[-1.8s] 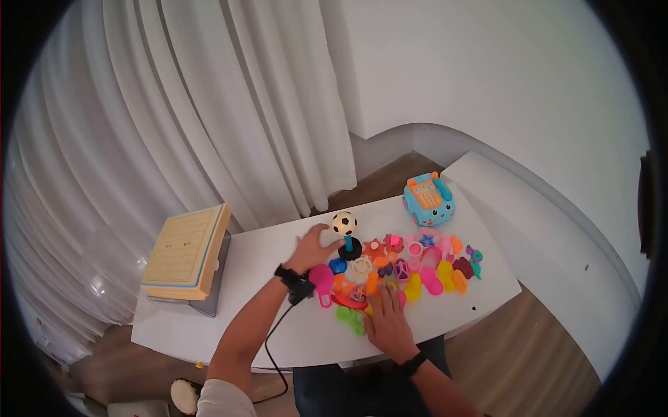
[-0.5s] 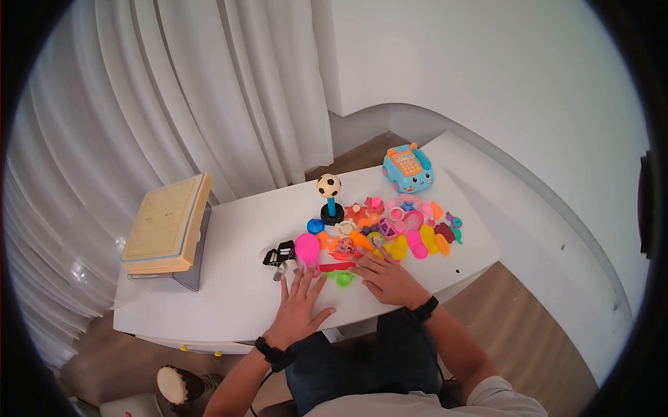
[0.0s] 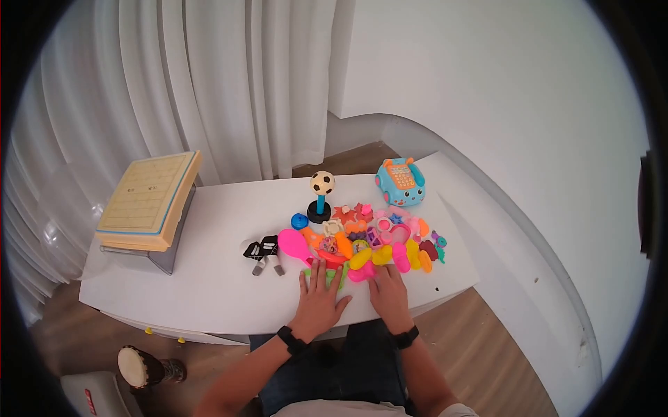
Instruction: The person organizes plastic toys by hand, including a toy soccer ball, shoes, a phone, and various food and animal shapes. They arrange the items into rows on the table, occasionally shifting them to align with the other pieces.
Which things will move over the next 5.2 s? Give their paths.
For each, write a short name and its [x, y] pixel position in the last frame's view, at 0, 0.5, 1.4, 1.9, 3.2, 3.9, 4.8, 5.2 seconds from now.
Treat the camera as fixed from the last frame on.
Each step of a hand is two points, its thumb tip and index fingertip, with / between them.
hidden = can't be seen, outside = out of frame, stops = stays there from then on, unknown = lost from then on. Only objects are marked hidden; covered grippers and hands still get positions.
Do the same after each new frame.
green plastic utensil: [330, 276] [342, 284] [343, 285] [343, 285] [343, 285] [336, 283] stops
maroon plastic toy: [428, 249] [428, 249] [413, 249] hidden [421, 245] stops
left hand: [349, 298]/[339, 269] [349, 295]/[338, 268] [348, 295]/[336, 268] [349, 295]/[336, 268] [355, 295]/[336, 265] [358, 306]/[348, 275] [266, 283]/[257, 264] [257, 251]/[242, 243]
right hand: [370, 280]/[377, 265] [431, 253]/[448, 238] [412, 254]/[421, 240] [410, 258]/[412, 246] [426, 270]/[429, 254] [391, 280]/[395, 267] stops

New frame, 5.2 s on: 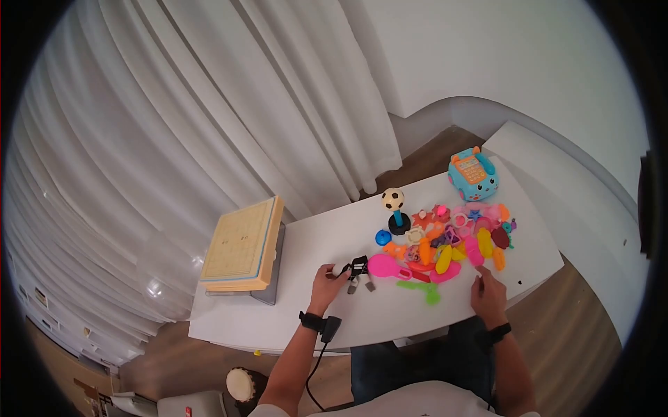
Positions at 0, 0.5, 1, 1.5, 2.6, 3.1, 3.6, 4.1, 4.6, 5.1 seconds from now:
black and white toy shoe: [348, 273] [336, 289] [355, 265] [360, 323] [372, 332] [371, 333] [377, 329] [383, 305] [369, 311] [368, 311]
black and white toy shoe: [361, 269] [361, 269] [364, 276] [379, 317] [391, 329] [393, 326] [394, 320] [373, 342] [404, 304] [395, 304]
left hand: [348, 273]/[334, 267] [347, 288]/[330, 280] [364, 264]/[352, 251] [375, 322]/[370, 303] [373, 328]/[375, 312] [364, 329]/[369, 313] [368, 313]/[374, 306] [380, 303]/[377, 294] [360, 307]/[362, 297] [359, 310]/[365, 299]
right hand: [477, 280]/[478, 269] [477, 280]/[477, 272] [477, 280]/[477, 274] [389, 331]/[382, 325] [381, 345]/[378, 349] [385, 343]/[381, 345] [384, 339]/[378, 341] [383, 350]/[381, 351] [410, 314]/[403, 315] [398, 318]/[394, 318]

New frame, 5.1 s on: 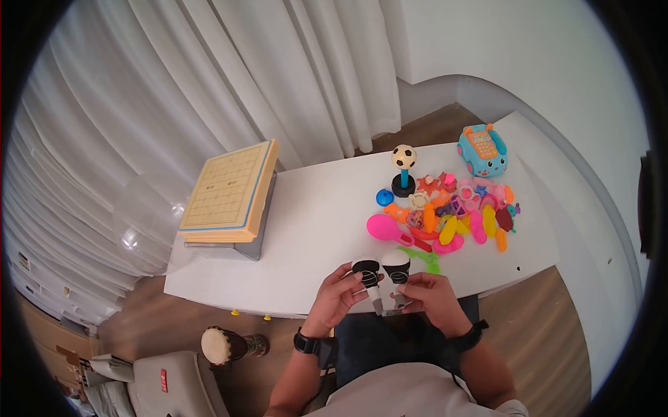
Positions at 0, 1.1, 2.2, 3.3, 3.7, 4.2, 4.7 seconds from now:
black and white toy shoe: [367, 276] [368, 273] [367, 282] [374, 287] [368, 291] [361, 302] [363, 317]
black and white toy shoe: [397, 272] [395, 267] [388, 280] [396, 285] [390, 289] [389, 298] [390, 306]
left hand: [359, 274]/[365, 262] [368, 279]/[361, 256] [380, 290]/[364, 269] [387, 302]/[374, 275] [388, 301]/[383, 284] [388, 311]/[377, 281] [386, 317]/[380, 290]
right hand: [401, 288]/[396, 287] [400, 281]/[394, 286] [383, 303]/[381, 298] [384, 305]/[378, 301] [380, 312]/[375, 309] [386, 306]/[385, 297] [386, 315]/[381, 306]

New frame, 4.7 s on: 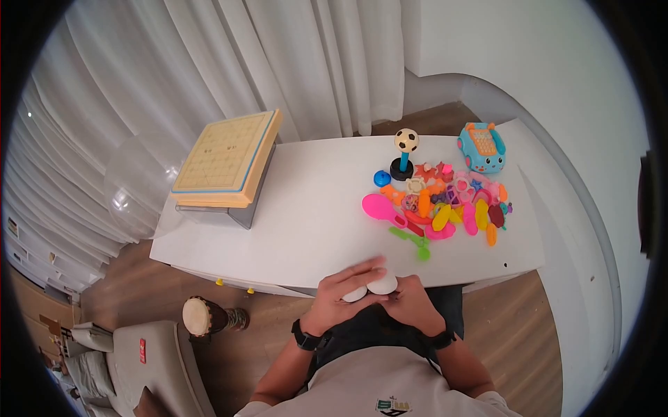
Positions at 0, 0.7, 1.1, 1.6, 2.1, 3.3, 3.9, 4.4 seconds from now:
black and white toy shoe: [354, 292] [362, 262] [359, 228] [320, 150] [315, 156] stops
black and white toy shoe: [382, 283] [379, 258] [375, 223] [332, 147] [329, 152] stops
toy soccer ball on stand: [405, 153] [405, 153] [405, 153] [405, 153] [405, 153] [405, 153] [355, 123] [348, 133]
left hand: [377, 294]/[376, 264] [375, 259]/[375, 231] [371, 226]/[372, 209] [329, 145]/[327, 136] [323, 140]/[320, 136] [335, 249]/[323, 224] [331, 245]/[319, 223] [331, 244]/[319, 223]
right hand: [377, 293]/[372, 282] [372, 283]/[374, 285] [375, 265]/[377, 264] [388, 267]/[389, 263] [388, 267]/[389, 263] [396, 149]/[406, 114] [349, 122]/[348, 99] [344, 137]/[343, 105]

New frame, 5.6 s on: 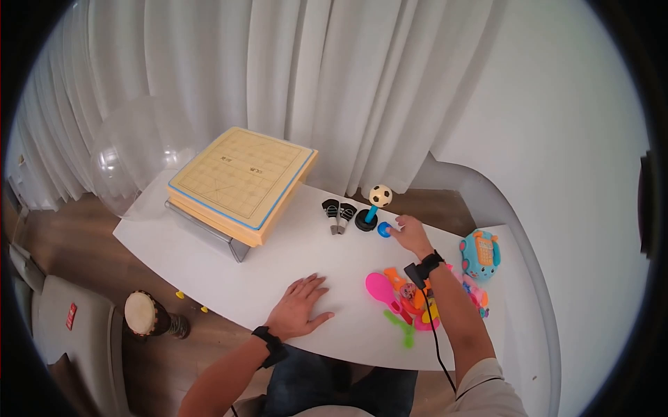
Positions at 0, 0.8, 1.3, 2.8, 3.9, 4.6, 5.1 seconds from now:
cream ring-shaped mold: hidden [414, 274] [402, 240] stops
left hand: [331, 314]/[326, 290] [389, 312]/[395, 297] [380, 315]/[389, 302] stops
right hand: [389, 232]/[395, 223] [417, 276]/[413, 268] [404, 242]/[409, 238] [415, 245]/[412, 238] [440, 251]/[442, 241] [462, 274]/[459, 269] [451, 262]/[454, 261]

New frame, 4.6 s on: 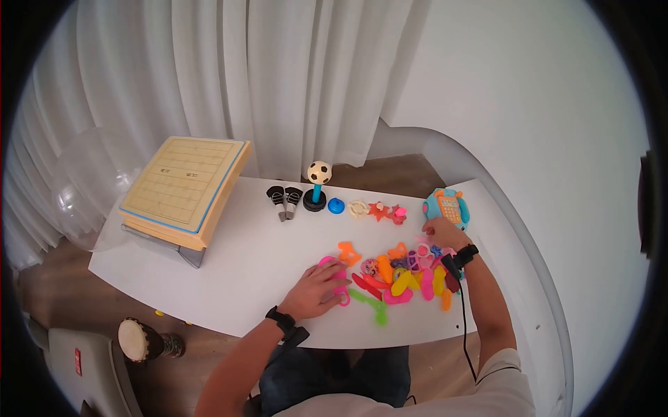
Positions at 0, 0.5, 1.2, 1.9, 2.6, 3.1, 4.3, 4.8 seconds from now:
pink paddle-shaped toy: [333, 273] [333, 273] [333, 274] [313, 293] [278, 289] [252, 282] [274, 239] [275, 239]
small translucent white toy: hidden hidden hidden hidden hidden [304, 274] [315, 281] [317, 311]
left hand: [343, 298]/[349, 282] [343, 297]/[349, 282] [342, 298]/[349, 282] [327, 317]/[331, 299] [290, 315]/[295, 287] [262, 306]/[239, 282] [264, 247]/[252, 231] [267, 247]/[262, 236]
right hand: [430, 238]/[425, 233] [416, 227]/[419, 225] [443, 245]/[442, 239] [419, 251]/[418, 239] [417, 240]/[417, 232] [305, 276]/[304, 268] [310, 308]/[311, 284] [322, 321]/[319, 313]

